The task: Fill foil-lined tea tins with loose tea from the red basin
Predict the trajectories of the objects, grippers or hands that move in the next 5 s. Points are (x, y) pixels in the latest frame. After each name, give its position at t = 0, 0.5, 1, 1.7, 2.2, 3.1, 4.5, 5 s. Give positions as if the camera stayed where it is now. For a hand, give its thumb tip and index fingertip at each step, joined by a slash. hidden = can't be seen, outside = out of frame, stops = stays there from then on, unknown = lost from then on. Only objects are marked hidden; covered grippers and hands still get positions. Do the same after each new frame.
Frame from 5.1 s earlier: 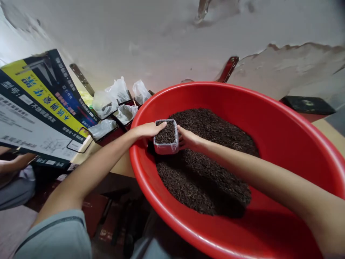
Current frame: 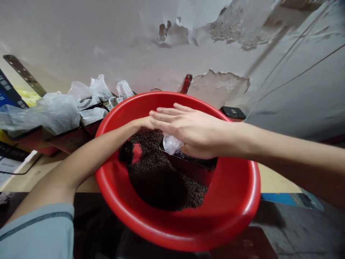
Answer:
red tea tin with plastic liner: (189, 163) (180, 172) (165, 166) (165, 168) (153, 160) (167, 159) (164, 167) (171, 178)
black rectangular tin lid: (126, 153) (126, 153) (127, 153) (118, 164) (111, 171) (168, 153) (166, 160) (156, 169)
right hand: (173, 139)/(148, 127) (171, 137)/(165, 134) (163, 149)/(174, 147) (181, 179)/(168, 166) (161, 169)/(151, 153) (170, 157)/(168, 139) (168, 154)/(162, 139) (160, 182)/(157, 145)

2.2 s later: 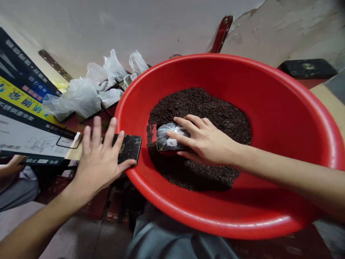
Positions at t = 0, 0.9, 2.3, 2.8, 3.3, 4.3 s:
red tea tin with plastic liner: (170, 140) (186, 140) (183, 147) (192, 159) (199, 150) (180, 140)
black rectangular tin lid: (128, 150) (186, 133) (184, 140) (171, 151) (170, 148) (168, 140)
left hand: (136, 158)/(131, 130) (189, 157)/(185, 116) (177, 160)/(188, 126) (181, 161)/(187, 136) (196, 161)/(188, 124) (176, 158)/(175, 110)
right hand: (180, 150)/(167, 133) (191, 137)/(188, 116) (187, 134)/(180, 117) (178, 163)/(174, 123) unknown

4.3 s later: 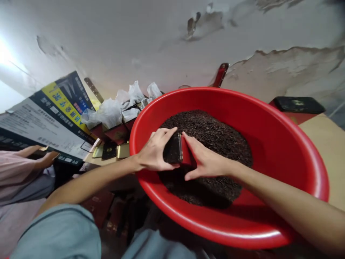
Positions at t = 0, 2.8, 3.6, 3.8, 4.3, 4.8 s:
red tea tin with plastic liner: (183, 152) (283, 94) (248, 104) (234, 108) (182, 123) (182, 123)
black rectangular tin lid: (173, 149) (287, 88) (249, 99) (234, 103) (181, 119) (181, 119)
red tea tin with plastic liner: (116, 134) hidden (117, 134) (117, 137) (96, 125) (178, 159)
left hand: (178, 166)/(180, 129) (192, 153)/(201, 142) (110, 135)/(106, 130) (110, 135)/(109, 132) unknown
right hand: (184, 170)/(182, 131) (276, 101)/(277, 99) (123, 131)/(121, 129) (116, 128)/(113, 128) (104, 118)/(107, 108) (186, 153)/(185, 151)

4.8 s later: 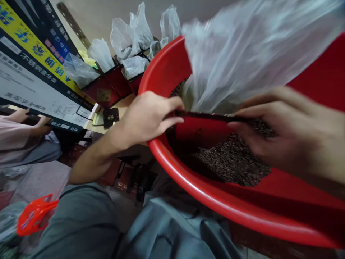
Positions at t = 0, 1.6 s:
red tea tin with plastic liner: (205, 131) (200, 122)
left hand: (183, 121)/(180, 113) (169, 108)/(180, 97)
right hand: (233, 122)/(232, 118) (234, 124)/(226, 106)

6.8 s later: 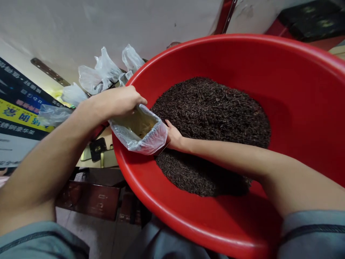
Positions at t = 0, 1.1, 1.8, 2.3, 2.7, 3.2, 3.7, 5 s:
red tea tin with plastic liner: (140, 131) (152, 134) (162, 129) (162, 128) (167, 129) (166, 130) (165, 130) hidden
left hand: (134, 108)/(143, 108) (154, 118)/(157, 118) (165, 116)/(172, 113) (170, 101)/(171, 106) (176, 104)/(173, 116) unknown
right hand: (158, 138)/(152, 131) (183, 120)/(183, 116) (216, 95)/(226, 75) (218, 96)/(219, 89) (195, 101)/(191, 92) (162, 114)/(144, 110) (163, 112)/(159, 100) (188, 101)/(190, 100)

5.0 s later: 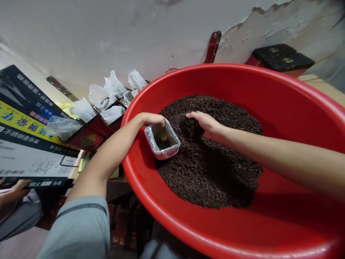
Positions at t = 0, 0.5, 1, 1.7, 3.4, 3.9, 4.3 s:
right hand: (185, 116)/(187, 115) (153, 120)/(157, 114) (216, 109)/(226, 99) (208, 118)/(216, 102) (165, 122)/(162, 108) (146, 130)/(148, 118) (182, 125)/(179, 124)

